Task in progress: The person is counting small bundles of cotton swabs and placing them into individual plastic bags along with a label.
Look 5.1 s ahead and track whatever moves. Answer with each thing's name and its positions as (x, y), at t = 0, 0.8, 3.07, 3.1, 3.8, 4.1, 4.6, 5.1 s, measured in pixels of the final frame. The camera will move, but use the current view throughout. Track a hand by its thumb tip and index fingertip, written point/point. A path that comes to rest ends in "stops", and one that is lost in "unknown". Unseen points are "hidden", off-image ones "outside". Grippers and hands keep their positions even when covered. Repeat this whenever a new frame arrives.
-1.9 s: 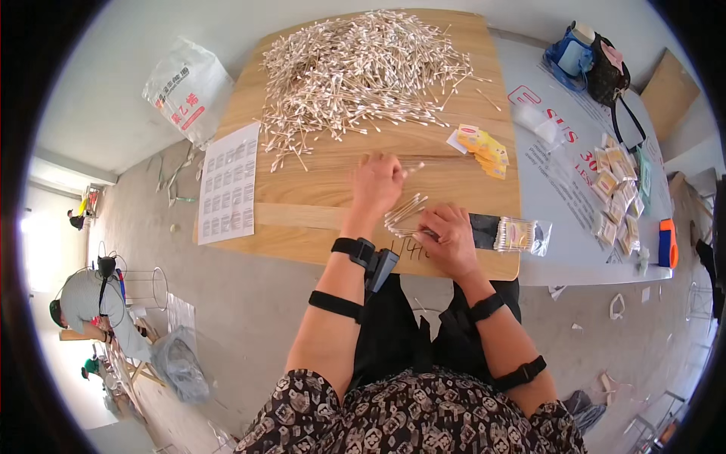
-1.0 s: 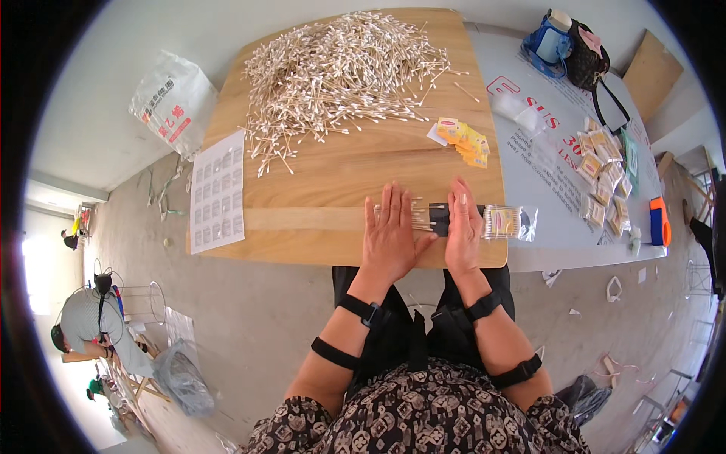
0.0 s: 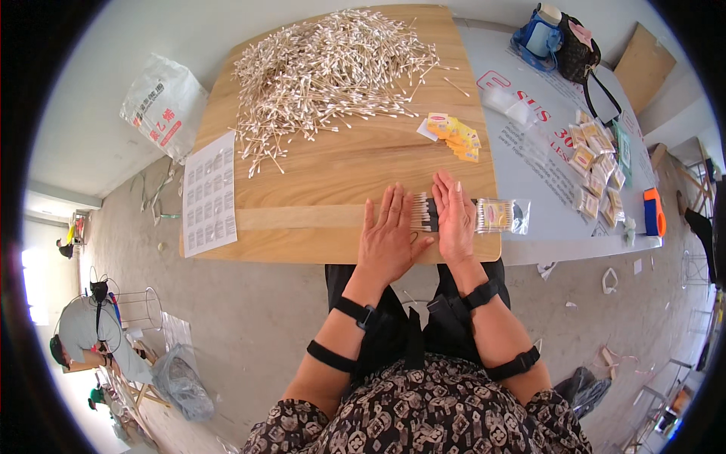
small bundle of cotton swabs: (413, 212) (411, 214) hidden hidden (462, 213) (466, 214) hidden hidden
left hand: (429, 235)/(407, 192) (393, 200)/(374, 174) unknown
right hand: (460, 183)/(442, 172) (426, 202)/(429, 181) (494, 217)/(499, 191) (493, 217)/(498, 192) (523, 209)/(530, 198) (512, 199)/(499, 198) (511, 204)/(503, 201) (501, 210)/(501, 204)

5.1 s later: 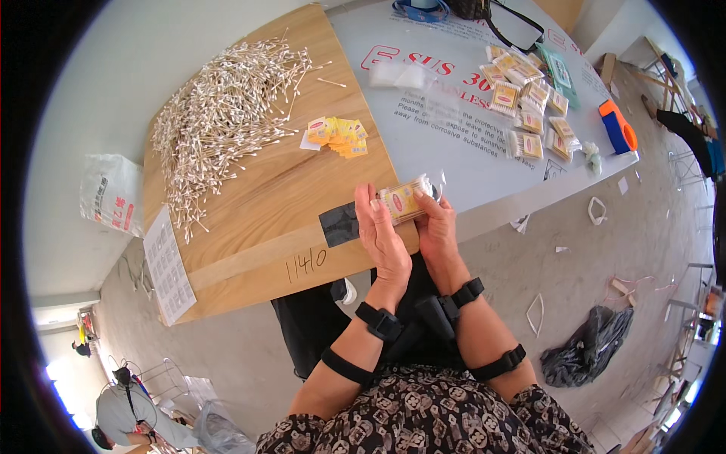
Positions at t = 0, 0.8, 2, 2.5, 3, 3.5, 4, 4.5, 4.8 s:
clear bag of cotton swabs with yellow label: (406, 199) (422, 193) (429, 192) stops
left hand: (375, 203)/(363, 184) (373, 202)/(372, 190) (361, 189)/(377, 188) (372, 188)/(384, 189) (360, 190)/(382, 188) (366, 187)/(390, 182) (366, 181)/(387, 179) (358, 184)/(386, 182) (374, 188)/(389, 188)
right hand: (417, 192)/(419, 183) (407, 194)/(411, 184) (421, 185)/(419, 181) (413, 191)/(417, 179) (447, 163)/(435, 153) (448, 166)/(434, 161) (443, 165)/(429, 163) (431, 178)/(429, 165) (427, 180)/(428, 166)

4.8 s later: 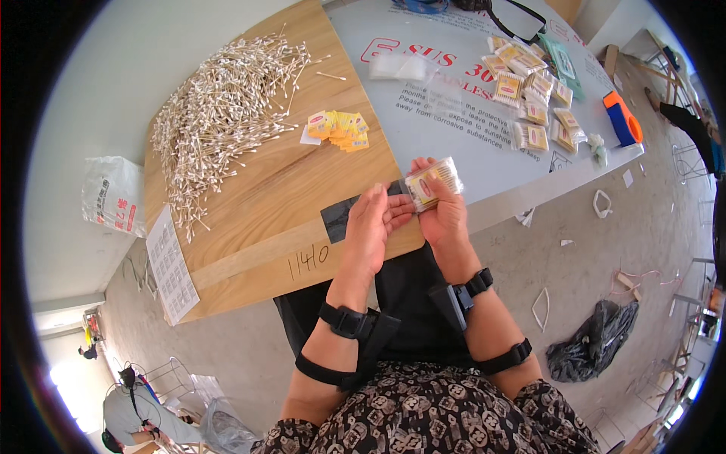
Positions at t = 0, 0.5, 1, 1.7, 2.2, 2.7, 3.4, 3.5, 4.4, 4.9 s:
clear bag of cotton swabs with yellow label: (433, 184) (431, 183) (433, 183) (419, 213) (353, 228) (347, 232) (344, 227) (343, 226) (348, 222) (347, 222)
left hand: (375, 182)/(391, 182) (390, 173)/(398, 175) (383, 186)/(381, 173) (397, 230)/(414, 214) (334, 230)/(336, 224) (343, 230)/(339, 228) (336, 235)/(335, 227) (335, 237)/(334, 227) (341, 225)/(338, 220) (344, 219)/(342, 212)
right hand: (430, 173)/(430, 159) (424, 177)/(426, 160) (428, 171)/(429, 160) (421, 193)/(404, 193) (365, 232)/(360, 205) (355, 230)/(354, 227) (352, 226)/(356, 222) (352, 226)/(355, 222) (355, 217)/(355, 212) (350, 217)/(352, 216)

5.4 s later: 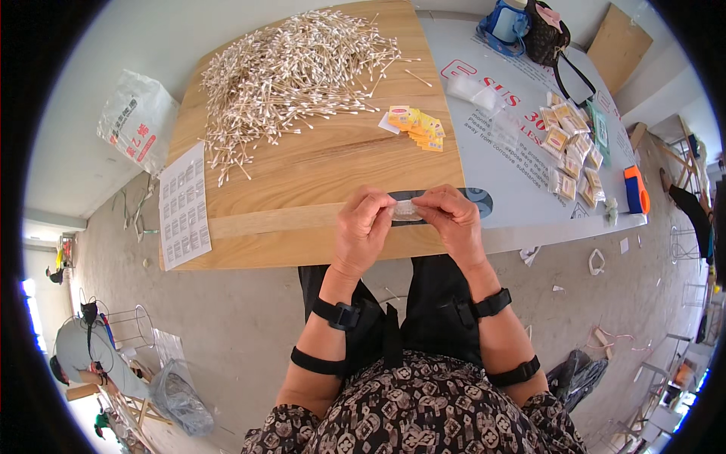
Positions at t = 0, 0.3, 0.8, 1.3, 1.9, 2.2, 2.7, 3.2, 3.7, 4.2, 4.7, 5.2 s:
clear bag of cotton swabs with yellow label: (405, 209) (405, 210) (405, 210) (407, 208) (410, 212) (409, 212) (410, 214) (410, 213) (408, 211) (405, 216) (403, 223) (424, 255)
left hand: (388, 208)/(391, 202) (384, 208)/(390, 201) (387, 210)/(388, 204) (382, 212)/(385, 204) (408, 220)/(403, 203) (404, 215)/(402, 203) (389, 212)/(393, 207) (404, 216)/(403, 201) (404, 217)/(405, 201) (372, 216)/(377, 211) (407, 228)/(404, 212) (421, 272)/(416, 246)
right hand: (420, 211)/(416, 204) (419, 207)/(419, 201) (401, 208)/(403, 204) (445, 204)/(448, 197) (416, 218)/(415, 203) (416, 214)/(418, 203) (427, 211)/(431, 208) (426, 212)/(428, 208) (420, 214)/(419, 204) (421, 218)/(422, 213) (419, 248)/(423, 224) (417, 256)/(414, 234)

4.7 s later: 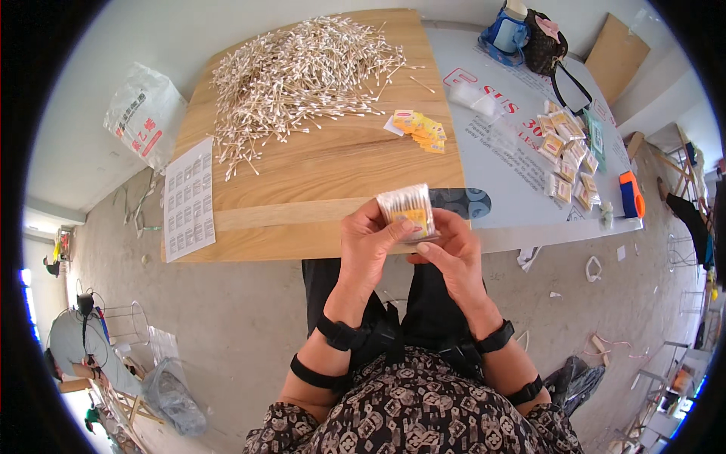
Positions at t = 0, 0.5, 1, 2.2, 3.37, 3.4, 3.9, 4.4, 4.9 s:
clear bag of cotton swabs with yellow label: (408, 213) (429, 240) (421, 244) (417, 231) (389, 226) (395, 228) (520, 162) (540, 125) (540, 125)
left hand: (412, 220)/(408, 206) (425, 259)/(422, 233) (432, 266)/(433, 235) (399, 224)/(397, 223) (387, 227)/(388, 222) (385, 224)/(386, 219) (418, 225)/(424, 213) (388, 154)/(384, 140) (380, 148)/(378, 130)
right hand: (423, 240)/(427, 218) (420, 248)/(418, 226) (417, 250)/(412, 231) (426, 232)/(430, 225) (454, 224)/(462, 217) (459, 220)/(469, 210) (521, 164)/(526, 150) (485, 168)/(482, 167) (502, 154)/(505, 151)

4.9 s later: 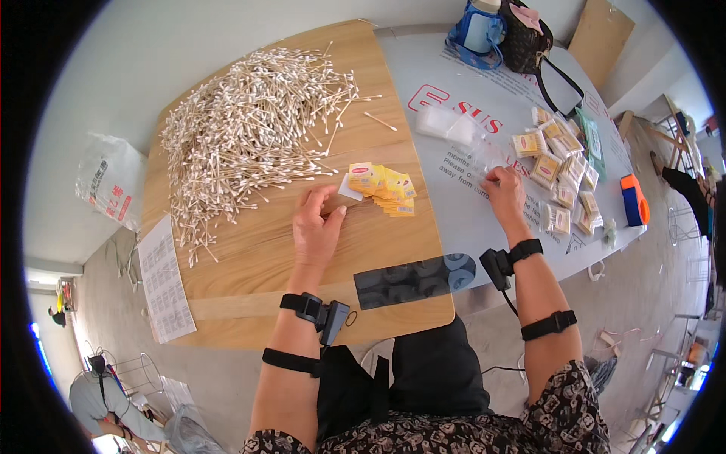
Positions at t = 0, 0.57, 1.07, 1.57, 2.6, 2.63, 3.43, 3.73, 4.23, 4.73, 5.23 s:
empty clear plastic bag: (485, 168) (503, 205) (489, 242) (488, 229) (393, 360) (396, 361) (414, 364) (415, 362) (414, 379) (417, 358) (458, 322)
left hand: (341, 210)/(335, 190) (381, 233)/(377, 228) (382, 279)/(384, 275) (384, 281)/(385, 278) (406, 335)/(403, 343) (406, 336)/(403, 345) (414, 339)/(404, 351) (414, 338)/(406, 345) (407, 340)/(399, 354) (397, 332)/(390, 338) (434, 302)/(429, 303)
right hand: (486, 184)/(490, 179) (505, 210)/(503, 213) (485, 238)/(484, 226) (474, 237)/(482, 228) (406, 351)/(406, 344) (405, 352)/(405, 345) (419, 340)/(417, 348) (420, 343)/(422, 349) (418, 349)/(417, 361) (427, 342)/(428, 350) (469, 317)/(465, 323)

